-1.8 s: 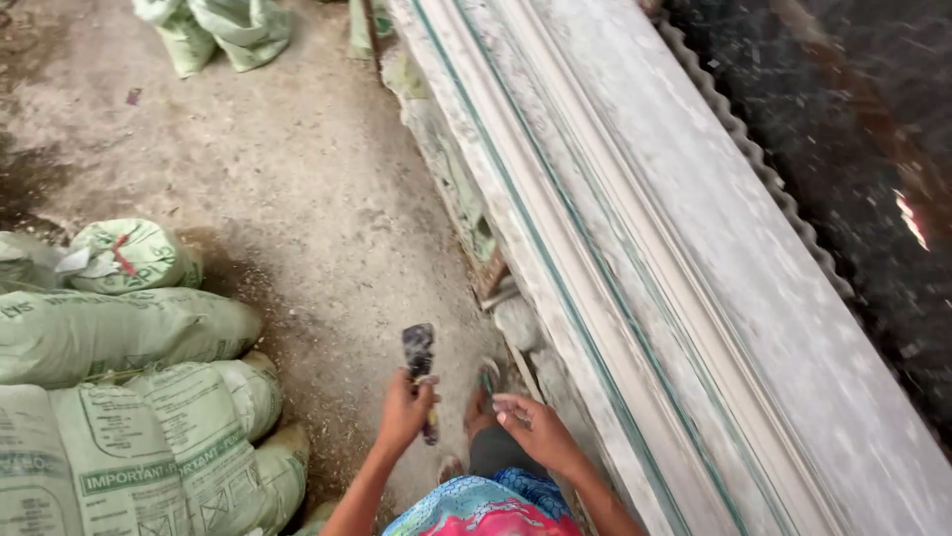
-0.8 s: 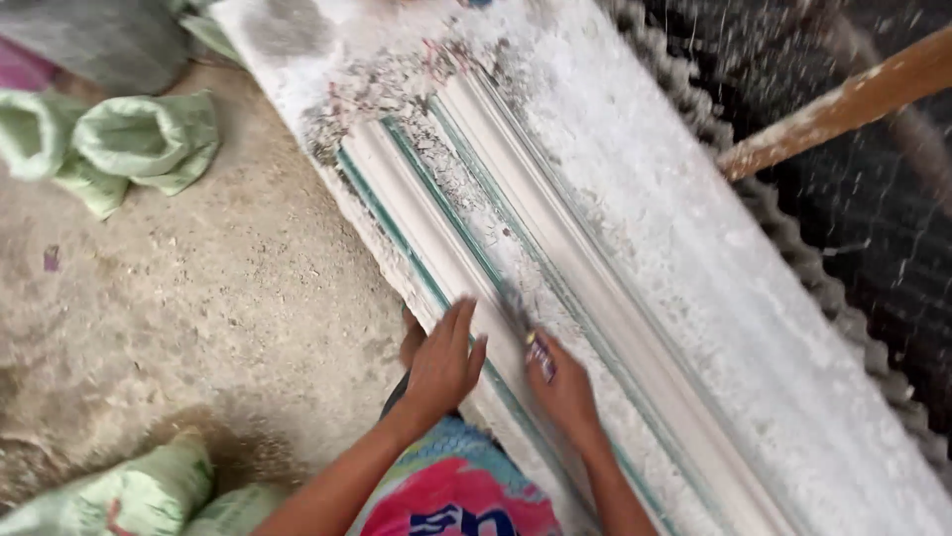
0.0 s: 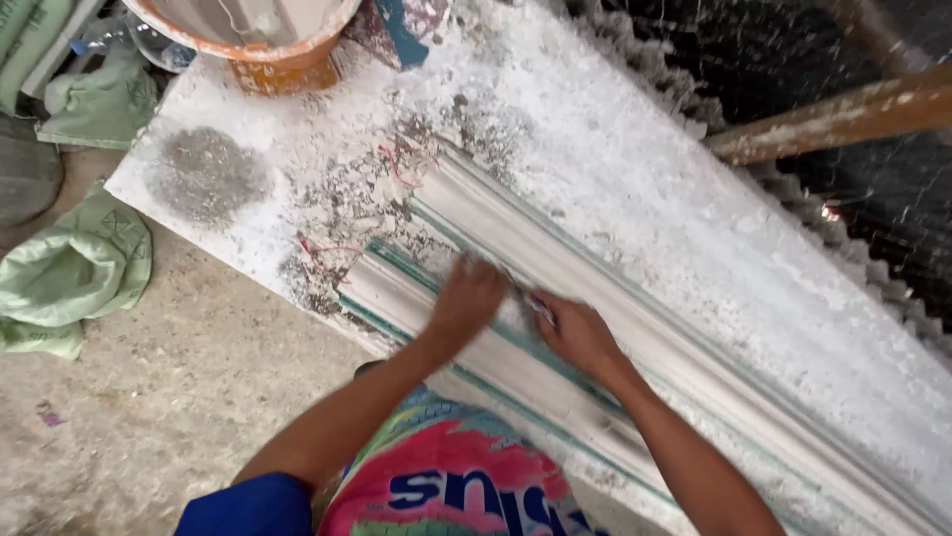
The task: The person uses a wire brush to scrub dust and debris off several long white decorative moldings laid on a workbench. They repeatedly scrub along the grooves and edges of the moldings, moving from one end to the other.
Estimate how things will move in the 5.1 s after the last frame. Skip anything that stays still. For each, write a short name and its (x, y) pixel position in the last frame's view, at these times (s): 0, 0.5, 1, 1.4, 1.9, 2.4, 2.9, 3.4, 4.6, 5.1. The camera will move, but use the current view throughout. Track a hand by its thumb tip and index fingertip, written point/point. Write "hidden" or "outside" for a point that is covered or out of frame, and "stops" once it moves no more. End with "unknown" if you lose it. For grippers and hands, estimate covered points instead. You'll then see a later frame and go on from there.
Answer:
metal scraper with purple handle: (524, 295) (500, 280) (455, 281) (406, 228) (503, 253) (543, 280) (595, 321) (538, 290) (786, 473) (849, 521)
left hand: (481, 295)/(495, 282) (464, 305)/(474, 260) (451, 314)/(442, 303) (379, 223)/(404, 213) (490, 248)/(478, 248) (507, 272)/(526, 276) (571, 325)/(583, 323) (523, 290)/(532, 284) (786, 475)/(782, 461) (852, 531)/(837, 508)
right hand: (533, 317)/(526, 290) (504, 311)/(505, 280) (524, 407)/(552, 373) (605, 437)/(664, 454) (634, 436)/(663, 460) (665, 453)/(670, 468) (659, 437)/(666, 453) (650, 443)/(659, 459) outside outside

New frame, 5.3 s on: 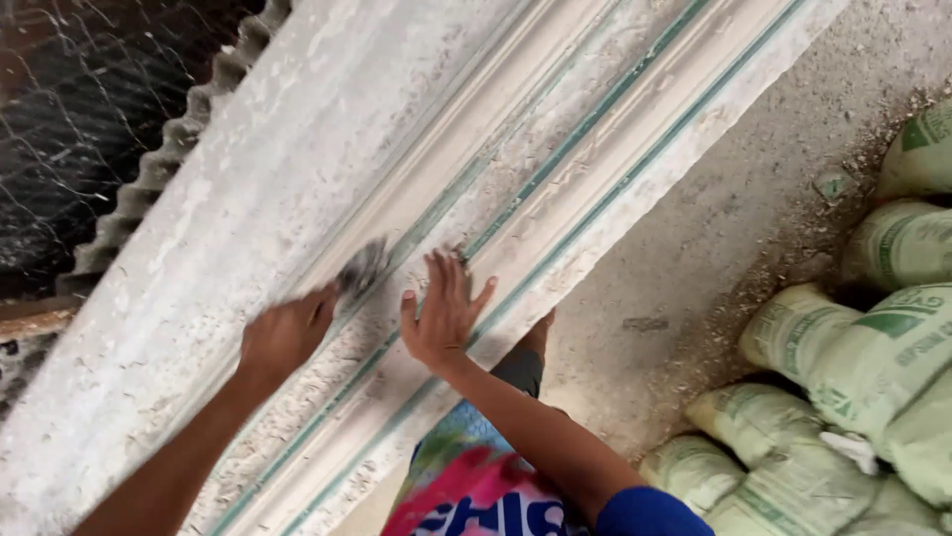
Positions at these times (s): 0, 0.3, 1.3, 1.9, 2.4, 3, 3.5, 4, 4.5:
metal scraper with purple handle: (348, 278) (572, 16) outside outside outside outside outside outside outside
left hand: (336, 301)/(338, 287) (555, 31)/(564, 13) outside outside outside outside outside outside outside
right hand: (408, 295)/(425, 258) (474, 273)/(487, 225) outside outside outside outside outside outside outside

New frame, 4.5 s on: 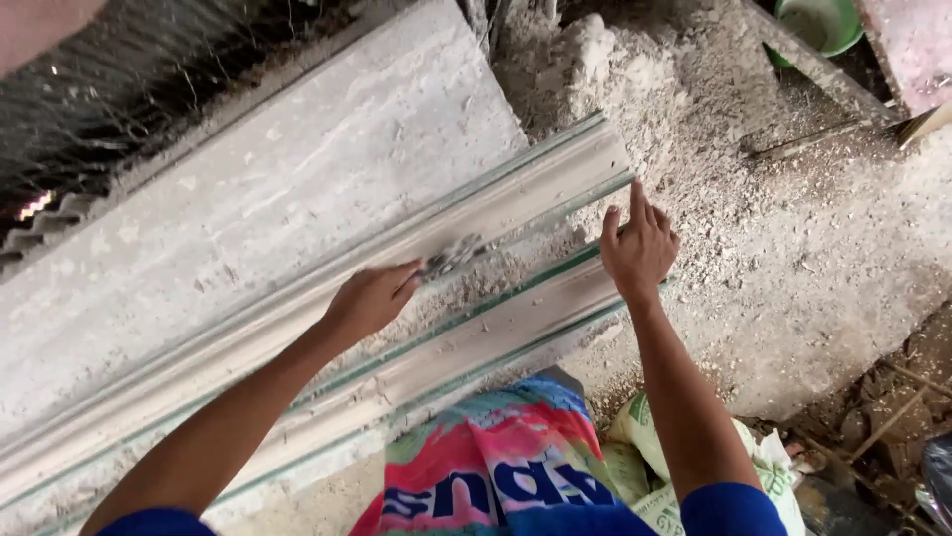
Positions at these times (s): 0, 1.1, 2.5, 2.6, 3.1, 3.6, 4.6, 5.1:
metal scraper with purple handle: (430, 268) (515, 222) outside outside outside outside outside outside
left hand: (419, 278)/(430, 258) (512, 227)/(520, 214) outside outside outside outside outside outside
right hand: (613, 204)/(635, 176) (636, 205)/(665, 183) (382, 347)/(380, 329) (282, 426)/(272, 413) outside outside outside outside

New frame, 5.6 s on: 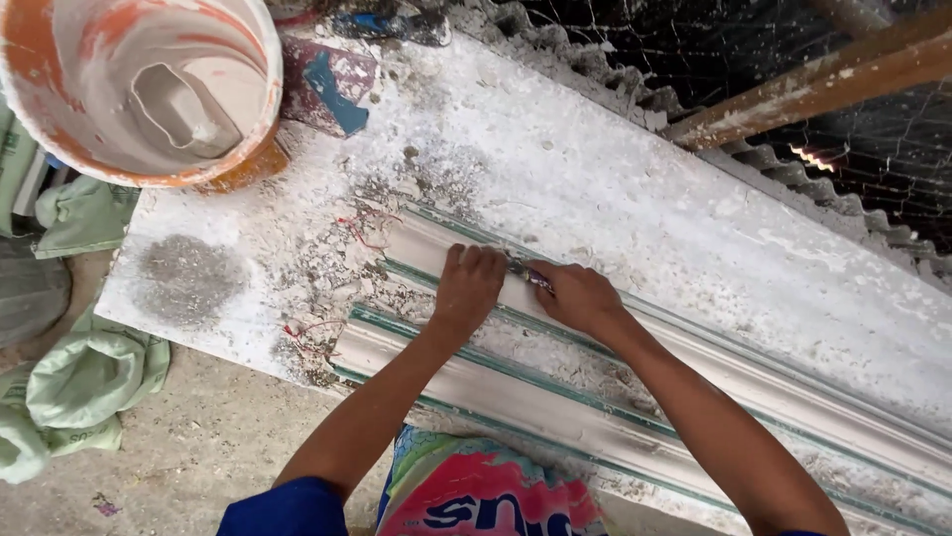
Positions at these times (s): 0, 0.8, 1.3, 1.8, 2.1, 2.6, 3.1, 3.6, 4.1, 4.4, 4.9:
metal scraper with purple handle: (519, 270) (423, 205) (423, 208) (495, 237) (655, 318) (600, 298) (536, 283) (761, 367) (691, 319) (880, 416) (755, 375)
left hand: (485, 268)/(493, 259) (425, 270)/(418, 247) (417, 255)/(415, 228) (467, 246)/(488, 227) (621, 326)/(644, 317) (568, 289)/(596, 297) (494, 284)/(535, 289) (725, 366)/(736, 370) (677, 329)/(690, 317) (868, 424)/(866, 414) (737, 385)/(758, 374)
right hand: (536, 283)/(524, 263) (435, 230)/(446, 222) (500, 328)/(495, 285) (685, 399)/(716, 390) (701, 412)/(726, 397) (725, 428)/(750, 416) (722, 433)/(747, 419) (727, 434)/(752, 418) (732, 431)/(760, 417) (701, 447)/(728, 425) (951, 517)/outside

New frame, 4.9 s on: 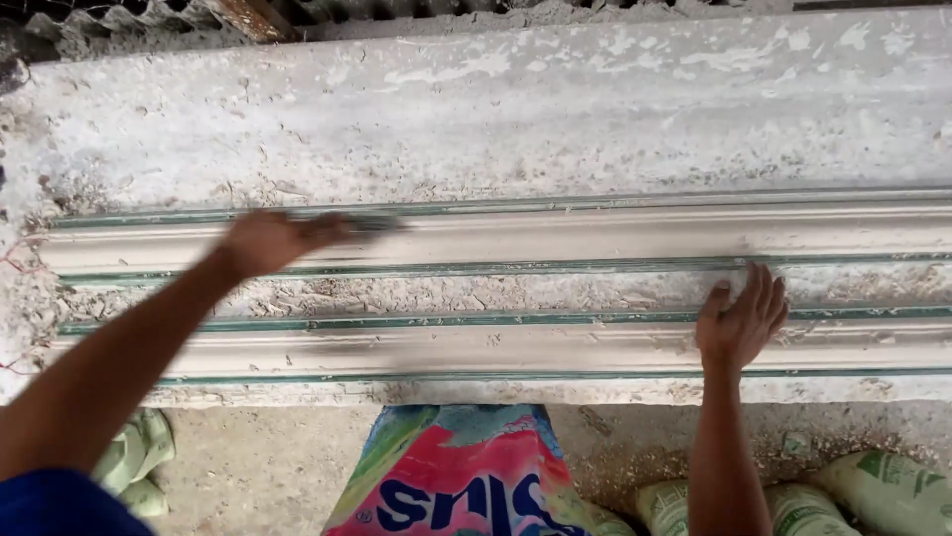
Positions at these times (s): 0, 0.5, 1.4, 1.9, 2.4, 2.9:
metal scraper with purple handle: (351, 226) (535, 212) (800, 188) (795, 191) (620, 203) (641, 198)
left hand: (317, 245)/(361, 224) (525, 219)/(528, 205) (776, 217)/(793, 196) (769, 205)/(782, 189) (597, 217)/(611, 198) (617, 209)/(628, 195)
right hand: (728, 281)/(752, 262) (722, 283)/(743, 261) (720, 289)/(752, 259) (937, 269)/(949, 246) (935, 277)/(945, 259) (934, 277)/(945, 260)

